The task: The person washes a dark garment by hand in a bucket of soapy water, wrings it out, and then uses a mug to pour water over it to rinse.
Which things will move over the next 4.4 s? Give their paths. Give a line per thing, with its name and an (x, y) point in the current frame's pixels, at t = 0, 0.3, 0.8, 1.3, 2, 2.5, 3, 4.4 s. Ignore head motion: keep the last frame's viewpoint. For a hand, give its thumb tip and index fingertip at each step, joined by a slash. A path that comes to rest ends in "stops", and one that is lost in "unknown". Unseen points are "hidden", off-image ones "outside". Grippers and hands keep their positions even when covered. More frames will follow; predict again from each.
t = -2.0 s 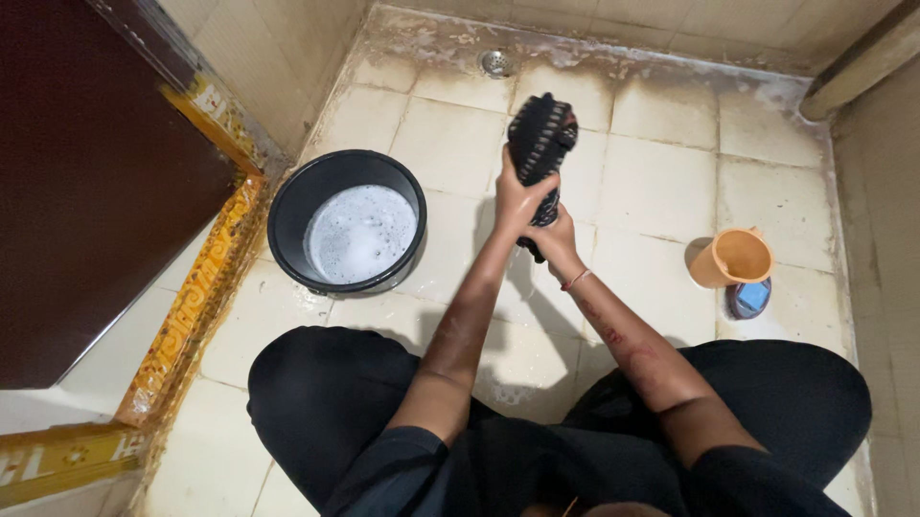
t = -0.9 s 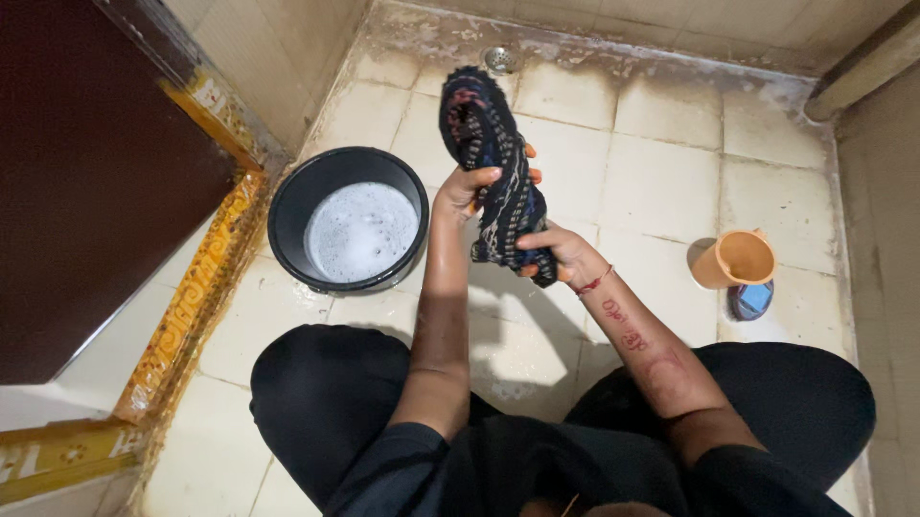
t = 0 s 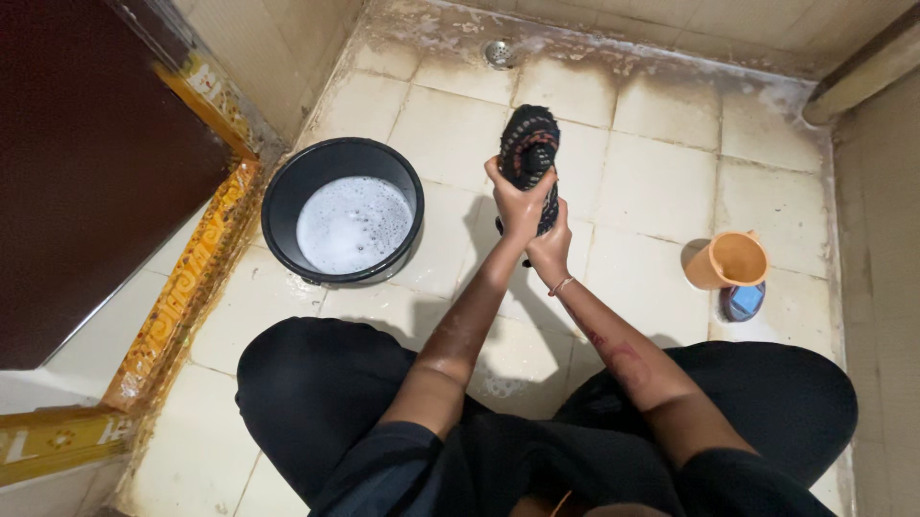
dark patterned garment: (530, 161) (492, 162) (514, 144) (494, 164) (523, 165) (528, 154) (526, 185) (514, 237)
left hand: (553, 170)/(509, 157) (509, 153)/(467, 153) (528, 142)/(480, 143) (460, 152)/(509, 124) (541, 168)/(499, 135) (549, 159)/(502, 120) (493, 177)/(493, 153) (497, 246)/(489, 233)
right hand: (512, 219)/(544, 197) (499, 229)/(533, 180) (514, 217)/(541, 182) (530, 234)/(495, 237) (492, 241)/(521, 219) (503, 234)/(532, 199) (545, 227)/(578, 188) (501, 244)/(507, 241)

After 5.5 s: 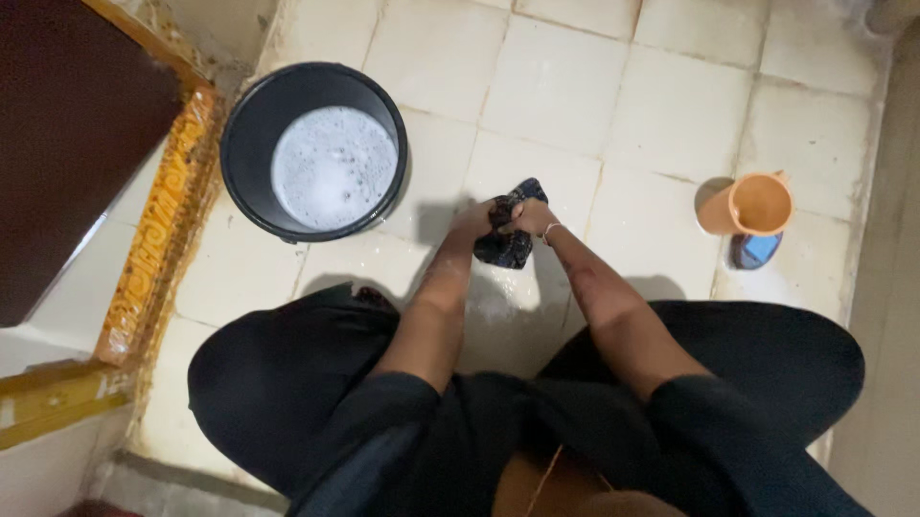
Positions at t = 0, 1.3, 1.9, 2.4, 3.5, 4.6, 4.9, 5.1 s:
dark patterned garment: (507, 227) (334, 171) (396, 39) (495, 199) (488, 186) (493, 267) (495, 243) (496, 240)
left hand: (491, 239)/(496, 207) (374, 184)/(359, 173) (427, 50)/outside (488, 207)/(477, 193) (478, 169)/(482, 181) (489, 254)/(491, 229) (480, 218)/(482, 209) (483, 225)/(479, 203)
right hand: (500, 236)/(520, 230) (371, 176)/(353, 137) (406, 19)/outside (488, 207)/(486, 187) (484, 176)/(499, 159) (487, 270)/(502, 231) (485, 240)/(492, 210) (485, 242)/(494, 208)

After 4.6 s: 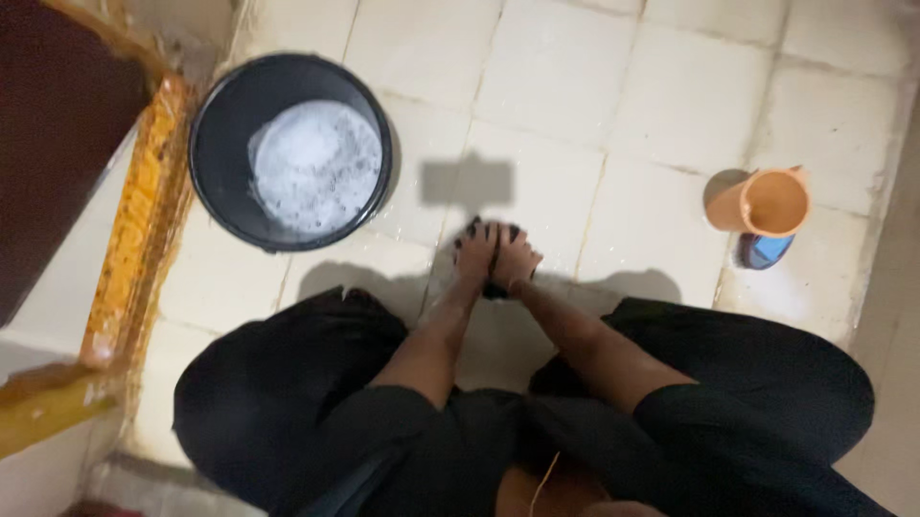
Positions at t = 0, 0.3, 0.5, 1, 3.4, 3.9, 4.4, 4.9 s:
dark patterned garment: (496, 258) (498, 233) (499, 231) (389, 91) (509, 102) (493, 94) (500, 117) (500, 92)
left hand: (492, 244)/(494, 217) (483, 206)/(484, 196) (486, 213)/(481, 190) (372, 134)/(361, 42) (529, 89)/(497, 39) (499, 80)/(457, 21) (497, 85)/(453, 5) (476, 65)/(454, 29)
right hand: (490, 263)/(506, 221) (487, 232)/(496, 198) (488, 234)/(497, 197) (380, 142)/(388, 40) unknown

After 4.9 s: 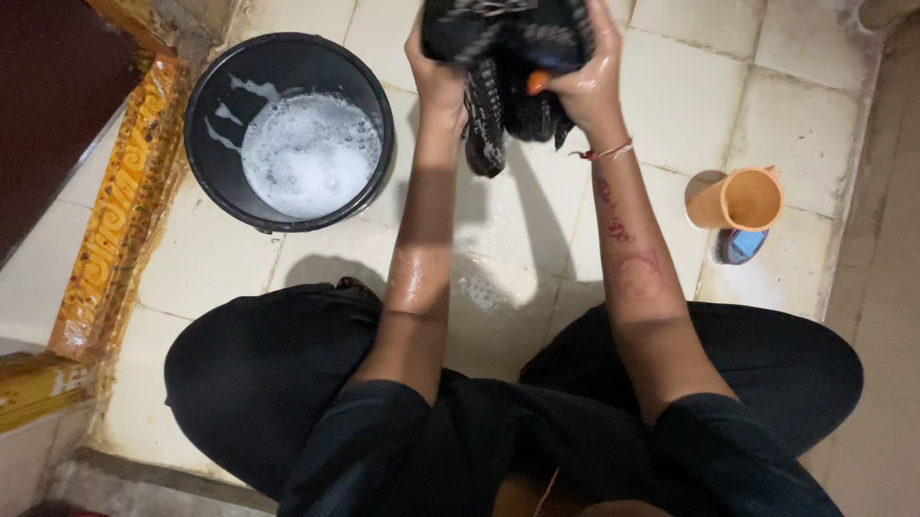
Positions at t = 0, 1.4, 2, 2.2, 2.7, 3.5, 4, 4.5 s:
dark patterned garment: (506, 65) (559, 60) (507, 112) (499, 108) (530, 100) (552, 78) (511, 91) (516, 101)
left hand: (485, 39)/(465, 5) (569, 56)/outside (407, 94)/(473, 9) (501, 50)/outside (549, 66)/(510, 27) outside (363, 77)/outside (510, 0)/outside
right hand: (532, 70)/outside (562, 87)/(534, 89) (567, 130)/(508, 116) (502, 149)/(478, 146) (512, 144)/(557, 105) (545, 141)/(527, 116) (604, 112)/(482, 116) (490, 158)/(511, 93)

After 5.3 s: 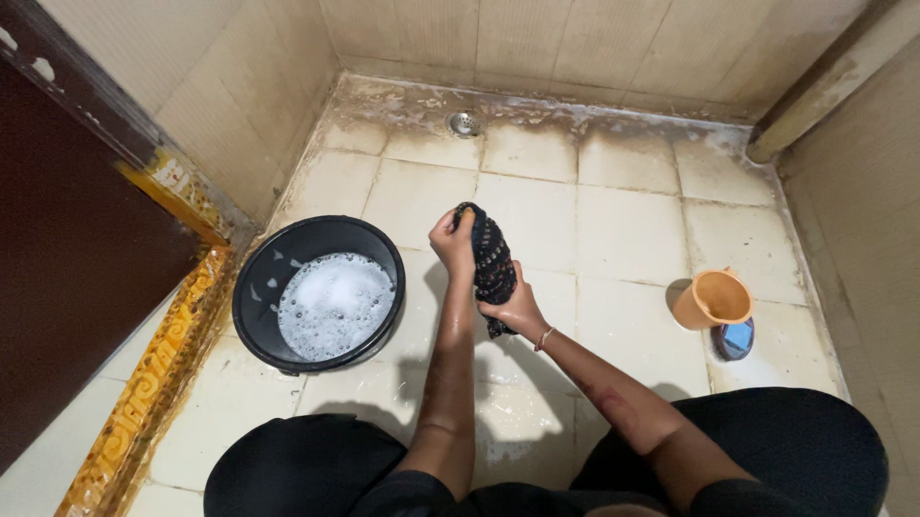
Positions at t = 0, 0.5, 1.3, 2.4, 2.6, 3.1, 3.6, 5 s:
dark patterned garment: (490, 264) (471, 258) (482, 264) (463, 236) (461, 244) (531, 276) (539, 256) (495, 253)
left hand: (467, 210)/(466, 208) (432, 202)/(420, 201) (490, 234)/(466, 192) (426, 230)/(402, 182) (417, 258)/(402, 184) (452, 306)/(494, 226) (537, 225)/(522, 198) (500, 204)/(459, 193)
right hand: (478, 302)/(499, 264) (467, 309)/(488, 256) (470, 317)/(473, 293) (512, 272)/(498, 254) (526, 243)/(514, 240) (578, 201)/(571, 204) (595, 226)/(584, 193) (481, 270)/(495, 253)

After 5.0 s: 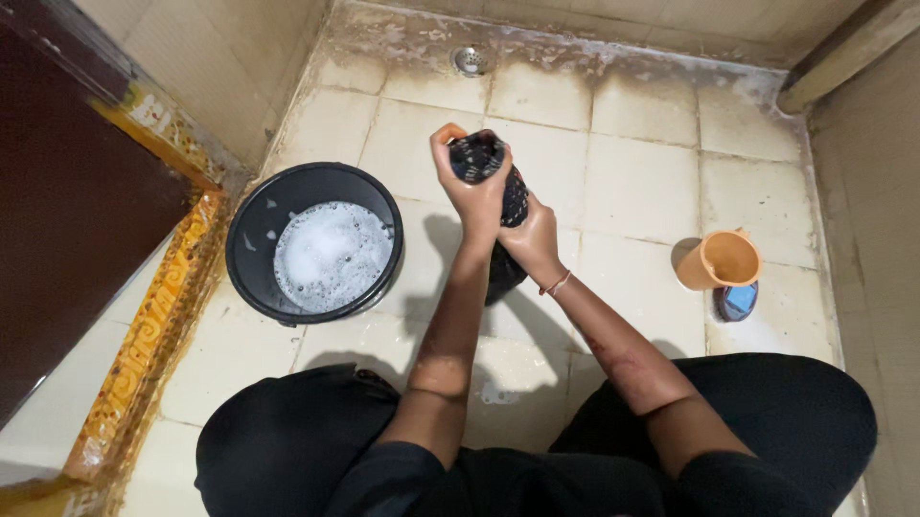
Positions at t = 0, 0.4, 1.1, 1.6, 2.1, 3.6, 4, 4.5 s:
dark patterned garment: (503, 201) (535, 189) (517, 230) (522, 220) (520, 219) (527, 223) (494, 208) (494, 176)
left hand: (512, 146)/(467, 131) (422, 175)/(455, 77) (541, 192)/(532, 154) (522, 163)/(507, 154) (517, 159)/(499, 155) (532, 170)/(536, 174) (496, 142)/(490, 143) (508, 144)/(503, 148)
right hand: (487, 219)/(502, 201) (527, 218)/(507, 209) (487, 241)/(482, 228) (502, 215)/(509, 211) (501, 215)/(509, 209) (533, 252)/(508, 256) (481, 232)/(484, 228) (493, 205)/(507, 201)

